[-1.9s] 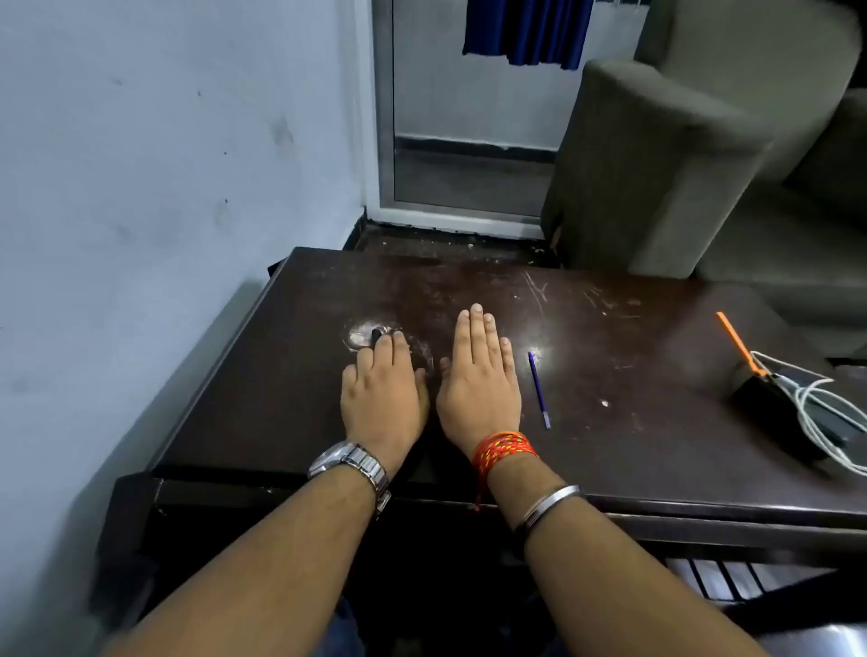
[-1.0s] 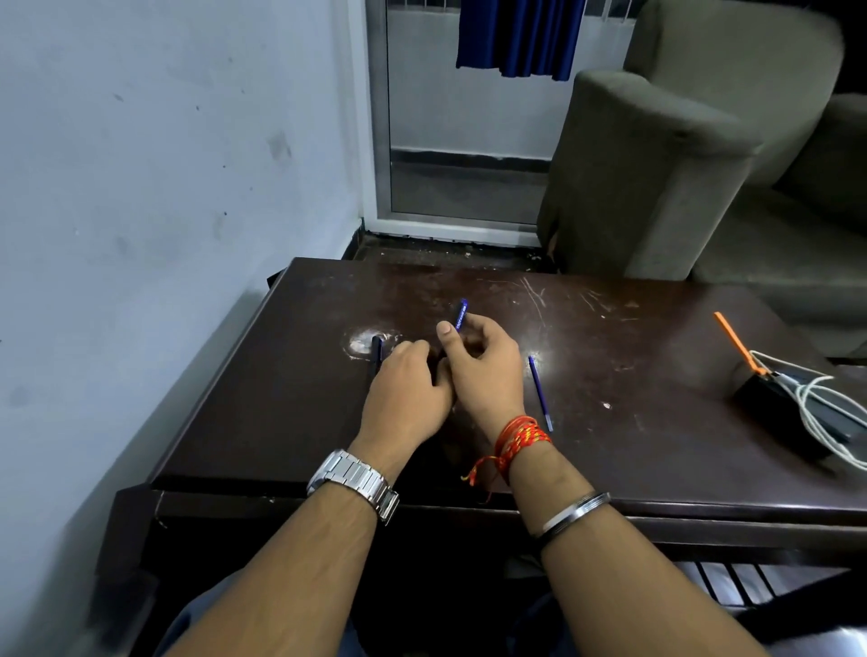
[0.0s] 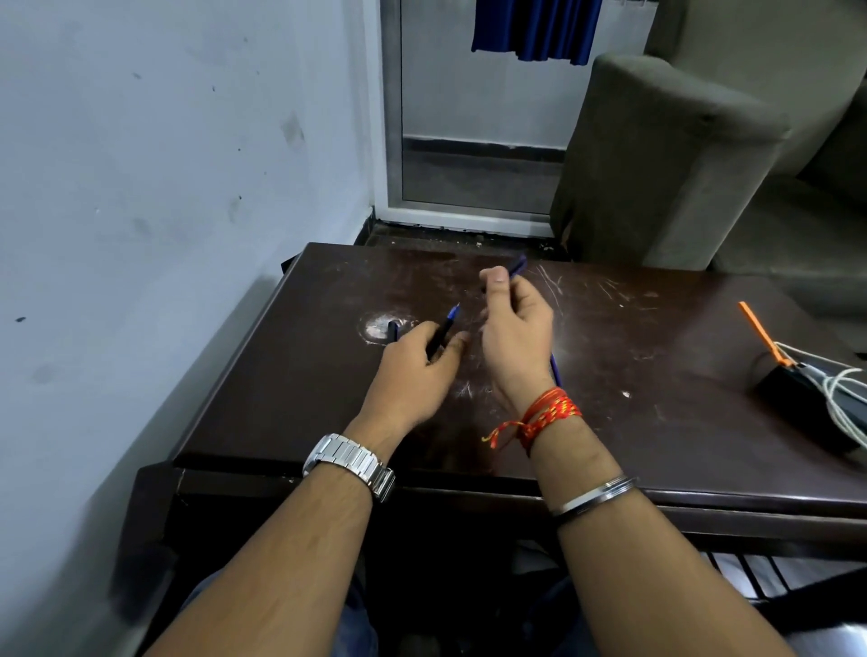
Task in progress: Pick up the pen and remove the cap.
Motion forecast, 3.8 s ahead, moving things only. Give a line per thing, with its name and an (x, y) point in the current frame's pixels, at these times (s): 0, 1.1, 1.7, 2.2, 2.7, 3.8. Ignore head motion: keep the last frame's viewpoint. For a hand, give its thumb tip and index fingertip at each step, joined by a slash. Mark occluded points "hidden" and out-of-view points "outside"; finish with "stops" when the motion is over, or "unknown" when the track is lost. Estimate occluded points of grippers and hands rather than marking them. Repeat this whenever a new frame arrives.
black pen barrel: (433, 345) (448, 340) (454, 374) (447, 354) (441, 335) (441, 325)
black pen cap with blue clip: (515, 268) (472, 390) stops
black pen grip section with blue tip: (448, 320) (462, 306) (462, 327) (456, 311) hidden (449, 296)
left hand: (460, 329)/(446, 359) (457, 343)/(458, 331) (462, 338)/(475, 353) (462, 328)/(455, 335) (449, 325)/(455, 333) (439, 321)/(439, 326)
right hand: (494, 270)/(474, 284) (451, 300)/(452, 305) (459, 294)/(453, 312) (462, 288)/(442, 301) (450, 287)/(448, 285) (455, 303)/(455, 283)

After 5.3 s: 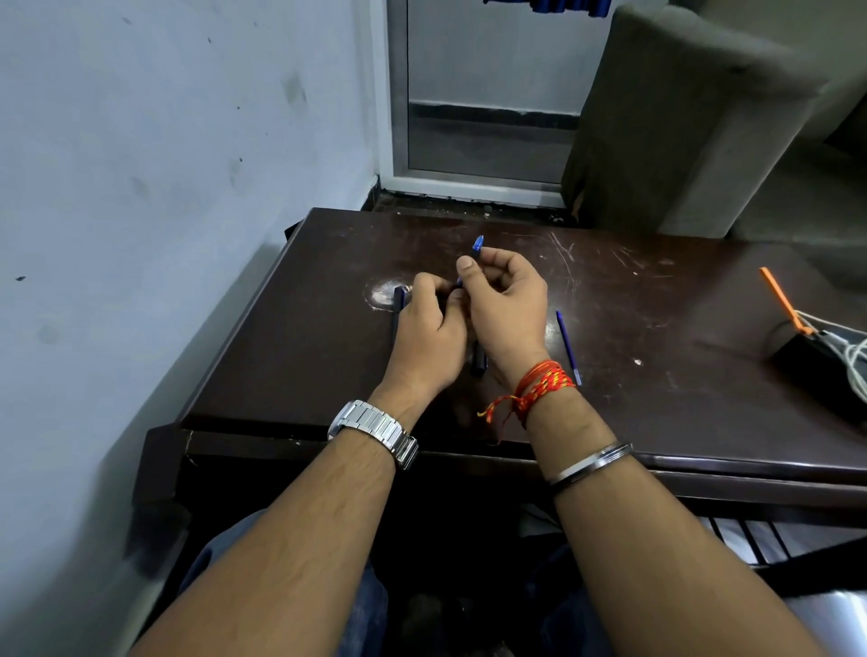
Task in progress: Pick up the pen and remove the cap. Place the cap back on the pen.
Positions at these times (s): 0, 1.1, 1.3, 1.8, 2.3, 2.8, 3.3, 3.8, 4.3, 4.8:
black pen barrel: hidden (434, 305) (433, 305) (429, 309) (424, 312) (425, 323) (425, 319) (425, 315) (432, 317) (452, 319)
black pen grip section with blue tip: (474, 255) hidden hidden hidden (521, 354) stops
blue ink refill: hidden (449, 277) (448, 278) (463, 277) (513, 261) (441, 307) (427, 314) (428, 304) (428, 304) hidden
blue ink refill: hidden hidden hidden hidden hidden hidden (537, 347) (533, 331) (527, 336) (521, 273)
left hand: (455, 288)/(455, 297) (440, 295)/(447, 293) (442, 295)/(448, 291) (453, 304)/(460, 299) (441, 309)/(439, 327) (442, 332)/(436, 344) (425, 337)/(417, 338) (440, 320)/(428, 335) (444, 321)/(439, 339) (471, 313)/(476, 321)
right hand: (461, 261)/(473, 254) (491, 335)/(500, 342) (488, 332)/(499, 342) (451, 294)/(450, 302) (524, 244)/(520, 248) (505, 270)/(495, 274) (544, 293)/(532, 291) (530, 335)/(548, 336) (523, 345)/(546, 341) (519, 287)/(515, 307)

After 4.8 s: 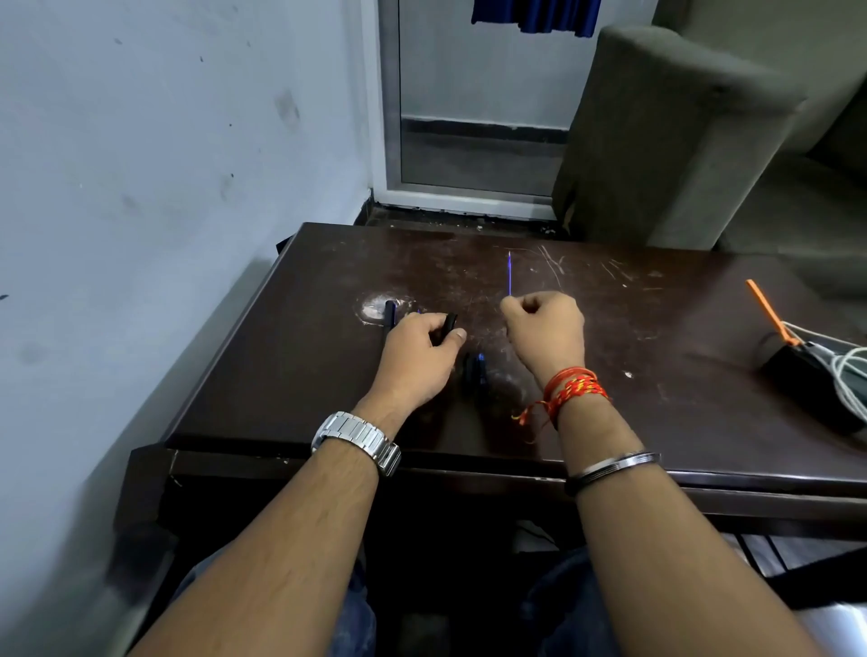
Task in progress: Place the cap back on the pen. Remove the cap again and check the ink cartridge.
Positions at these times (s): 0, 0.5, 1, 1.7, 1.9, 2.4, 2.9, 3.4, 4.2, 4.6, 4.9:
black pen barrel: (442, 333) (457, 332) (455, 332) (449, 324) (448, 323) (460, 336) (457, 334) (452, 328) stops
black pen grip section with blue tip: (481, 368) (481, 368) (481, 368) (480, 362) (484, 364) (510, 254) (488, 267) (467, 293) (470, 288) stops
blue ink refill: (509, 287) (510, 267) (473, 285) (458, 290) (458, 289) (474, 304) (473, 302) hidden hidden hidden hidden
left hand: (461, 327)/(466, 335) (470, 337)/(472, 321) (471, 337)/(474, 322) (462, 327)/(461, 316) (464, 327)/(463, 316) (477, 344)/(475, 331) (473, 342)/(475, 328) (471, 334)/(471, 316) (480, 339)/(467, 323) (470, 330)/(475, 316) (467, 327)/(477, 318)
right hand: (509, 301)/(504, 321) (506, 263)/(503, 257) (461, 301)/(460, 305) (477, 363)/(488, 364) (486, 367)/(492, 365) (506, 262)/(515, 244) (486, 275)/(491, 255) (457, 302)/(474, 289) (453, 287)/(468, 286) (463, 287)/(459, 285) (459, 288)/(456, 284)

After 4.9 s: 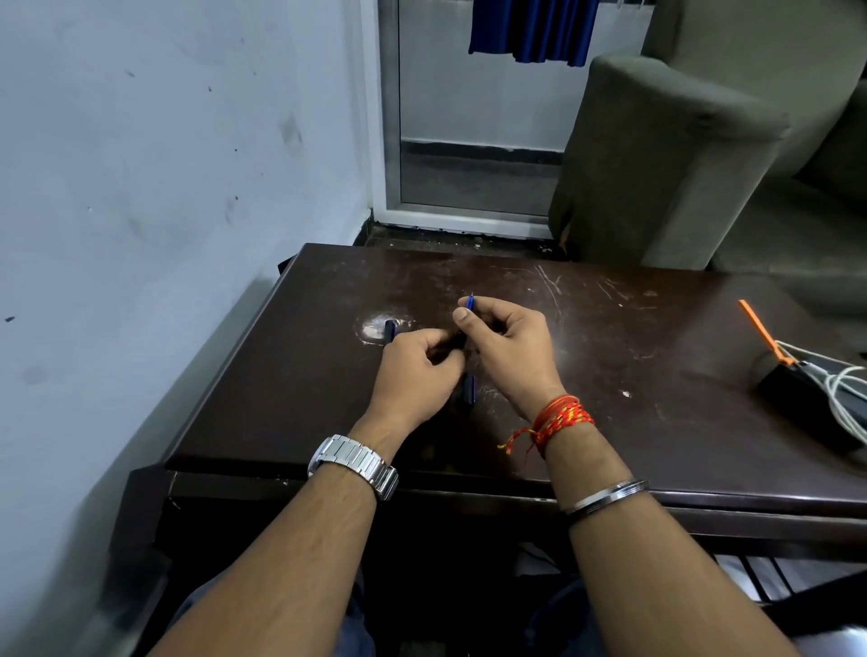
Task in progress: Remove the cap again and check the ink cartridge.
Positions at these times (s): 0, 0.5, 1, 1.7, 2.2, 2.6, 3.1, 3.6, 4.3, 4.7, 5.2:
black pen barrel: (455, 345) (459, 349) (452, 345) (438, 346) (454, 355) (457, 354) (443, 345) (451, 348) (458, 357) (462, 359) (467, 362)
black pen cap with blue clip: (469, 389) (469, 389) (469, 389) (465, 385) (499, 273) (480, 277) (457, 297) (467, 300) (475, 296) (474, 297) (479, 305)
black pen grip section with blue tip: (469, 309) (468, 309) (464, 307) (444, 315) (462, 325) (467, 326) hidden hidden hidden hidden hidden
left hand: (466, 347)/(475, 339) (471, 352)/(451, 344) (469, 348)/(474, 338) (455, 352)/(451, 348) (467, 367)/(468, 355) (467, 370)/(472, 356) (466, 346)/(464, 328) (463, 361)/(438, 301) (475, 370)/(473, 364) (475, 373)/(472, 366) (489, 381)/(479, 372)
right hand: (458, 310)/(455, 306) (461, 307)/(455, 300) (460, 307)/(451, 310) (458, 389)/(474, 381) (494, 288)/(510, 254) (479, 292)/(492, 253) (456, 311)/(461, 267) (447, 335)/(471, 270) (459, 330)/(480, 260) (464, 332)/(472, 268) (461, 335)/(473, 340)

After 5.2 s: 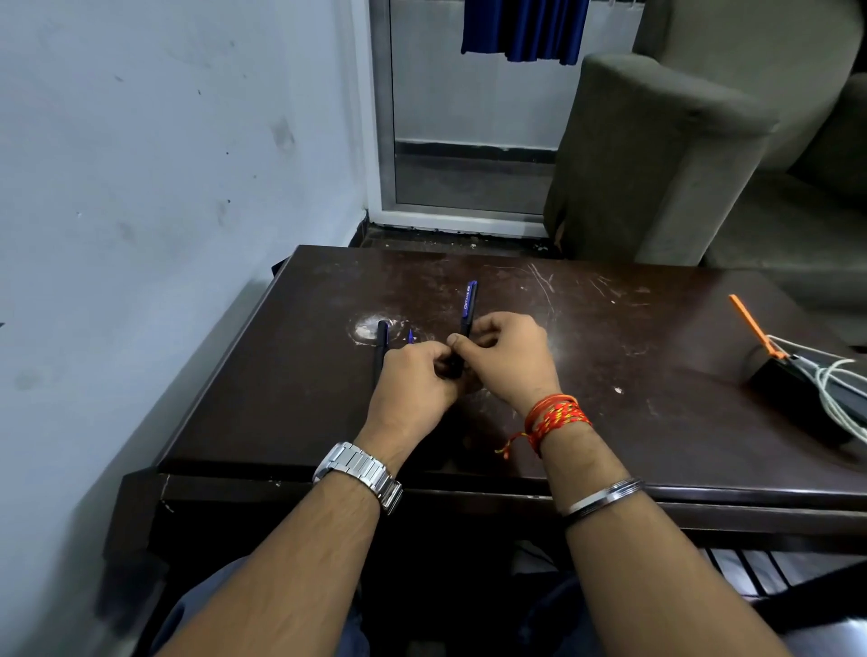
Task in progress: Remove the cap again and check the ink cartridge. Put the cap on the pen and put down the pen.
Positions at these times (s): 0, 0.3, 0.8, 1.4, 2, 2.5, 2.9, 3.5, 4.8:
black pen barrel: (457, 360) (491, 366) (508, 365) hidden hidden (508, 374) stops
black pen cap with blue clip: (469, 303) (493, 320) (506, 345) hidden hidden (506, 345) hidden hidden hidden
black pen barrel: (378, 362) (379, 358) (382, 352) (383, 352) (456, 343) (435, 338) (451, 358) (458, 342) (470, 328)
black pen cap with blue clip: (382, 335) (382, 335) (382, 333) (384, 327) (464, 278) (414, 307) (408, 333) (445, 361) (449, 357)
left hand: (480, 380)/(470, 371) (477, 366)/(450, 355) (386, 366)/(391, 367) (388, 356)/(388, 369) (449, 337)/(449, 360) (402, 297)/(431, 307) (418, 332)/(427, 323) (464, 353)/(447, 370) (465, 324)/(458, 367)
right hand: (452, 334)/(464, 339) (483, 345)/(493, 356) (496, 363)/(519, 361) (472, 332)/(479, 345) (465, 291)/(445, 304) (401, 330)/(411, 346) (449, 298)/(443, 305) (466, 289)/(461, 322) (485, 275)/(453, 288)

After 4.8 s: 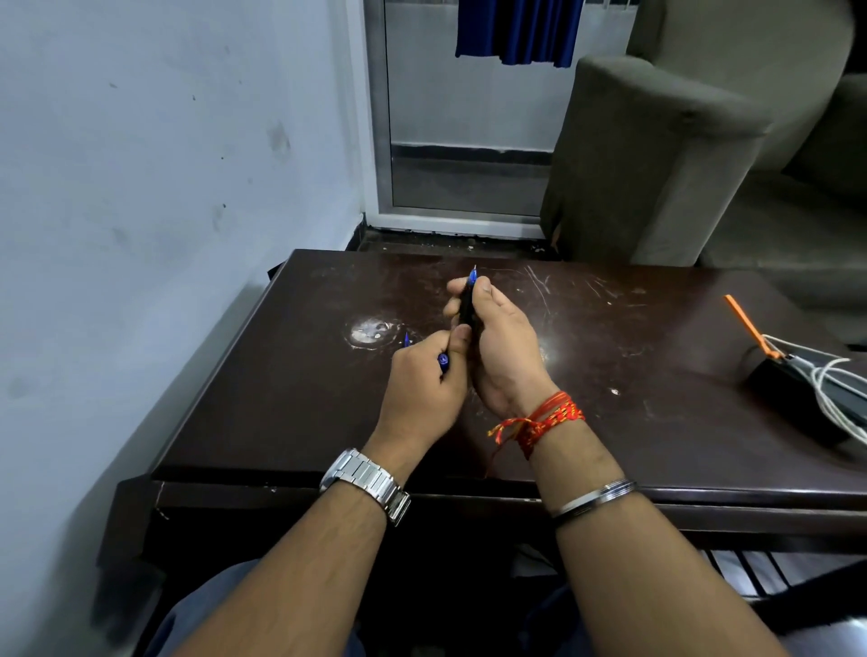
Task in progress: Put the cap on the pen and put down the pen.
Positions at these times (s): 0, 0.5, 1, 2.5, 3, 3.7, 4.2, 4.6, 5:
black pen barrel: (463, 332) (454, 332) (453, 331) (448, 335) (440, 336) (423, 345) (355, 343) (353, 366) (352, 364)
black pen cap with blue clip: (443, 360) (438, 359) (437, 359) (430, 363) (426, 362) (406, 350) (346, 344) hidden hidden
black pen grip section with blue tip: (469, 293) (462, 283) (458, 290) (514, 272) hidden hidden hidden hidden hidden
blue ink refill: hidden hidden hidden (457, 302) (454, 295) (470, 301) (373, 317) (364, 358) (364, 360)
left hand: (460, 327)/(453, 370) (451, 333)/(454, 360) (449, 331)/(456, 359) (448, 335)/(448, 367) (446, 340)/(443, 363) (458, 340)/(452, 344) (366, 343)/(356, 370) (359, 386)/(348, 391) (371, 381)/(352, 388)
right hand: (479, 278)/(448, 291) (453, 283)/(454, 277) (463, 292)/(462, 270) (501, 291)/(498, 276) (451, 300)/(445, 315) (475, 285)/(465, 296) (475, 297)/(469, 292) (467, 302)/(464, 298) (465, 302)/(458, 303)

